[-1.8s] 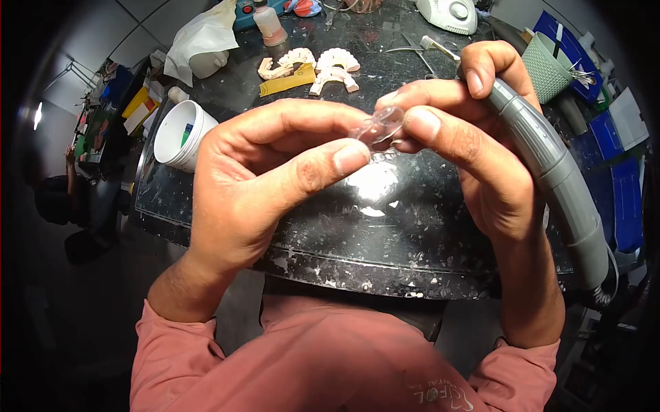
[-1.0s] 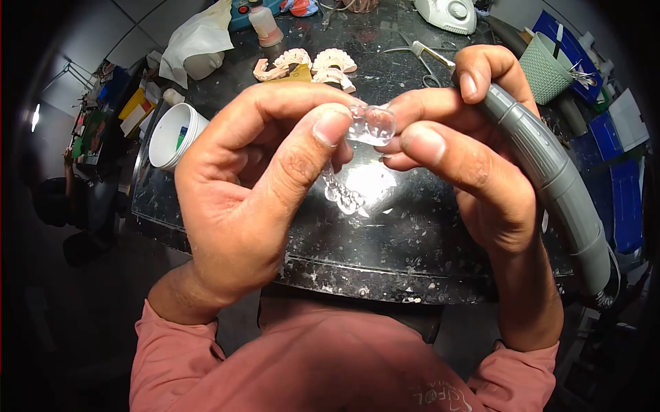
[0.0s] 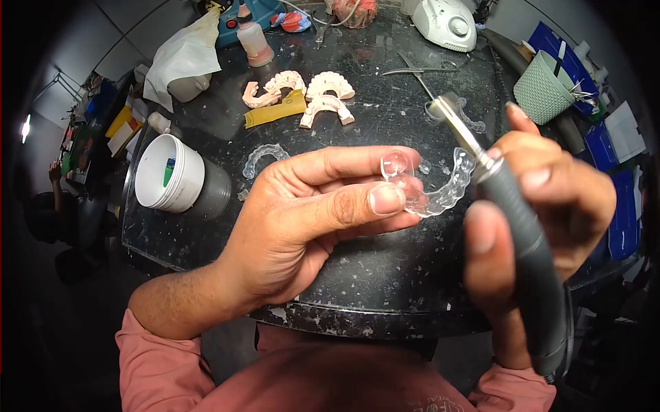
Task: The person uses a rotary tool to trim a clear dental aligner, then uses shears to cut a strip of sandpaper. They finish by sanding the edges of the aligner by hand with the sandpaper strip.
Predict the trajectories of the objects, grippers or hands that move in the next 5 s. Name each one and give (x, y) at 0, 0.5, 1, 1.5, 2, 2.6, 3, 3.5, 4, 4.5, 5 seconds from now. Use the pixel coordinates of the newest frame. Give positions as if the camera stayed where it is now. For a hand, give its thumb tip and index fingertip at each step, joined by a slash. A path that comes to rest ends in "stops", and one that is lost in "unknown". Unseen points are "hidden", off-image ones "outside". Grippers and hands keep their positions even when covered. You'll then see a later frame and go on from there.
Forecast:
clear dental aligner: (429, 196) (409, 178) (402, 184) (398, 178) (421, 177) (416, 162) (416, 173) (413, 154) (399, 136) (396, 133) (393, 128)
gray rotary tool handpiece: (521, 242) (469, 285) (473, 298) (468, 293) (461, 301) (449, 300) (456, 303) (456, 300) (447, 302) (444, 303) (461, 286)
left hand: (386, 200)/(405, 159) (373, 196)/(393, 160) (371, 202)/(393, 154) (374, 209)/(388, 155) (379, 215)/(363, 160) (369, 211)/(356, 162) (368, 214)/(378, 154) (367, 209)/(362, 161) (365, 210)/(349, 168) (365, 210)/(351, 171) (362, 203)/(341, 166)
right hand: (461, 225)/(535, 161) (399, 250)/(459, 224) (400, 267)/(464, 249) (390, 260)/(460, 241) (383, 264)/(464, 243) (377, 262)/(444, 240) (385, 261)/(455, 238) (383, 263)/(448, 241) (377, 264)/(441, 244) (379, 254)/(441, 235) (400, 228)/(458, 205)

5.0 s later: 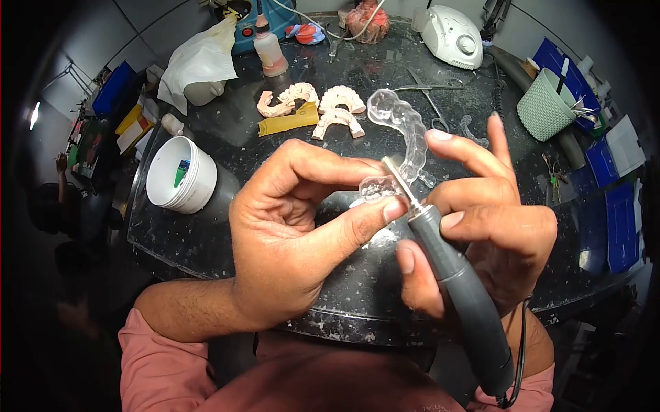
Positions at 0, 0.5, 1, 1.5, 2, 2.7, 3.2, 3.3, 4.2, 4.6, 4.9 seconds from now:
clear dental aligner: (404, 144) (401, 134) (401, 140) (413, 149) (389, 176) (384, 171) (388, 183) (387, 182) (381, 175) (365, 167) (372, 178)
gray rotary tool handpiece: (462, 288) (477, 289) (473, 290) (543, 258) (527, 242) (534, 258) (477, 294) (471, 301) (506, 281) (515, 269) (508, 267)
left hand: (373, 213)/(356, 178) (370, 204)/(352, 167) (369, 207)/(357, 176) (385, 216)/(368, 179) (400, 223)/(406, 158) (385, 206)/(403, 153) (389, 220)/(398, 165) (387, 219)/(397, 167) (389, 206)/(392, 160) (377, 187)/(381, 145) (375, 178)/(383, 143)
right hand: (408, 236)/(461, 215) (413, 253)/(475, 220) (406, 256)/(460, 227) (501, 197)/(521, 128) (430, 211)/(459, 141) (487, 224)/(482, 144) (405, 262)/(462, 218) (408, 267)/(464, 226) (434, 251)/(498, 198) (442, 197)/(475, 155) (414, 211)/(453, 161)

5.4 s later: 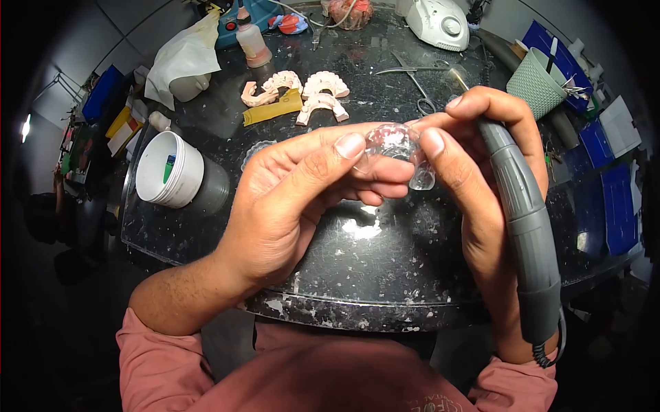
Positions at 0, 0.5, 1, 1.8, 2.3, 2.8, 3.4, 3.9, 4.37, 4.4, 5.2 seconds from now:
clear dental aligner: (392, 146) (385, 155) (382, 131) (381, 133) (382, 144) (374, 135) (375, 135) (372, 146) (374, 145) (374, 145) (390, 195)
gray rotary tool handpiece: (526, 216) (518, 221) (486, 230) (472, 237) (465, 246) (461, 251) (464, 249) (461, 255) (465, 254) (463, 254) (503, 224)
left hand: (342, 131)/(386, 133) (341, 151)/(386, 151) (331, 136)/(378, 117) (347, 151)/(373, 113) (363, 171)/(375, 121) (367, 170)/(377, 111) (365, 183)/(381, 115) (361, 161)/(381, 120) (361, 164)/(372, 116) (361, 164)/(372, 117) (370, 172)/(393, 175)
right hand: (439, 143)/(457, 102) (432, 152)/(454, 107) (420, 182)/(455, 142) (402, 191)/(436, 148) (399, 191)/(443, 156) (397, 200)/(432, 164) (394, 199)/(431, 164) (395, 196)/(438, 159) (396, 193)/(447, 154) (395, 195)/(447, 154) (409, 171)/(433, 118)

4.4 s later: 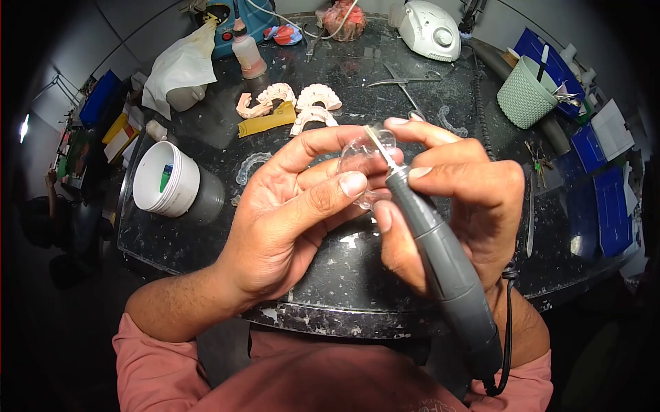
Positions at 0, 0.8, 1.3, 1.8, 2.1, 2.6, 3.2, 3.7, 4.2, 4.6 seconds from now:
clear dental aligner: (363, 160) (378, 207) (408, 201) (374, 172) (374, 170) (373, 166) (351, 172) (350, 175) (363, 154) (389, 158)
gray rotary tool handpiece: (448, 263) (487, 234) (528, 223) (456, 273) (456, 276) (476, 262) (462, 269) (447, 275) (527, 230) (508, 193)
left hand: (350, 179)/(362, 132) (359, 186)/(382, 188) (366, 189)/(390, 163) (346, 179)/(373, 147) (343, 178)/(363, 145) (348, 182)/(359, 136) (343, 189)/(327, 160) (343, 189)/(324, 161) (342, 194)/(332, 143) (354, 198)/(359, 149)
right hand: (383, 207)/(431, 170) (396, 184)/(419, 134) (467, 161)/(448, 112) (391, 227)/(426, 191) (381, 233)/(412, 196) (404, 220)/(451, 175) (389, 230)/(434, 181) (377, 241)/(405, 201) (471, 123)/(453, 97) (417, 163)/(424, 115)

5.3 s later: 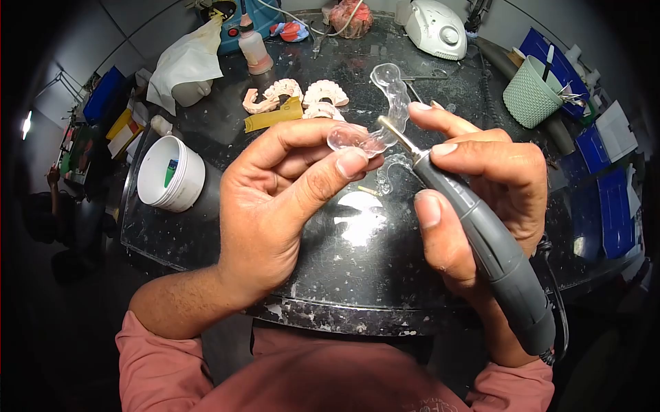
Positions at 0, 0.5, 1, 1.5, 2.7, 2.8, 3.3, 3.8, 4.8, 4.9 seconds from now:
clear dental aligner: (382, 122) (377, 116) (368, 154) (367, 154) (365, 166) (352, 166) hidden hidden (230, 171) (230, 171)
gray rotary tool handpiece: (490, 242) (482, 259) (505, 247) (488, 262) (473, 268) (483, 256) (548, 168) (546, 213) (476, 213) (478, 211)
left hand: (343, 160)/(349, 130) (357, 173)/(354, 143) (368, 182)/(370, 122) (362, 172)/(384, 122) (365, 185)/(374, 138) (357, 177)/(370, 138) (206, 119)/(232, 86) (251, 207)/(267, 170) (470, 280)/(456, 284) (468, 280)/(457, 285)
right hand: (418, 205)/(456, 156) (400, 234)/(434, 176) (415, 180)/(438, 140) (415, 232)/(465, 176) (393, 224)/(424, 181) (402, 216)/(428, 163) (503, 102)/(491, 90) (530, 225)/(530, 208) (560, 92)/(503, 74) (566, 101)/(509, 80)

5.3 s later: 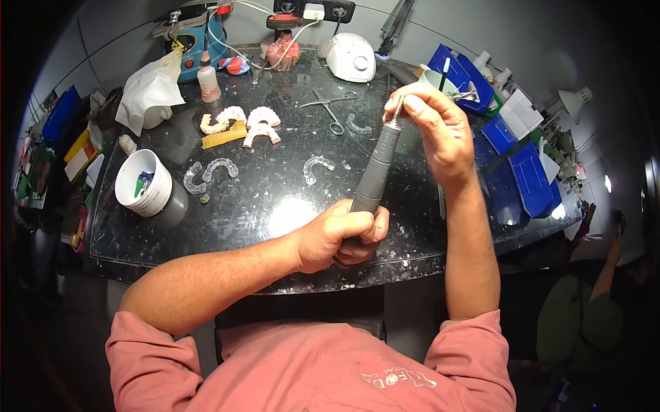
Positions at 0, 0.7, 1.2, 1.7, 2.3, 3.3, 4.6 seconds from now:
gray rotary tool handpiece: (374, 179) (395, 200) (402, 196) (414, 193) (400, 194) stops
yellow sandpaper strip: (225, 136) (225, 136) (225, 136) (225, 136) (225, 136) (225, 136) (229, 62)
left hand: (376, 229)/(365, 237) (383, 255)/(370, 258) (401, 246)/(383, 252) (377, 307)/(403, 278) (246, 296)/(241, 281) (280, 340)/(284, 327) (219, 65)/(217, 65)
right hand: (420, 100)/(397, 104) (467, 102)/(462, 112) (435, 147)/(423, 137) (409, 190)/(409, 170) (330, 332)/(314, 326) (332, 298)/(327, 282) (373, 17)/outside

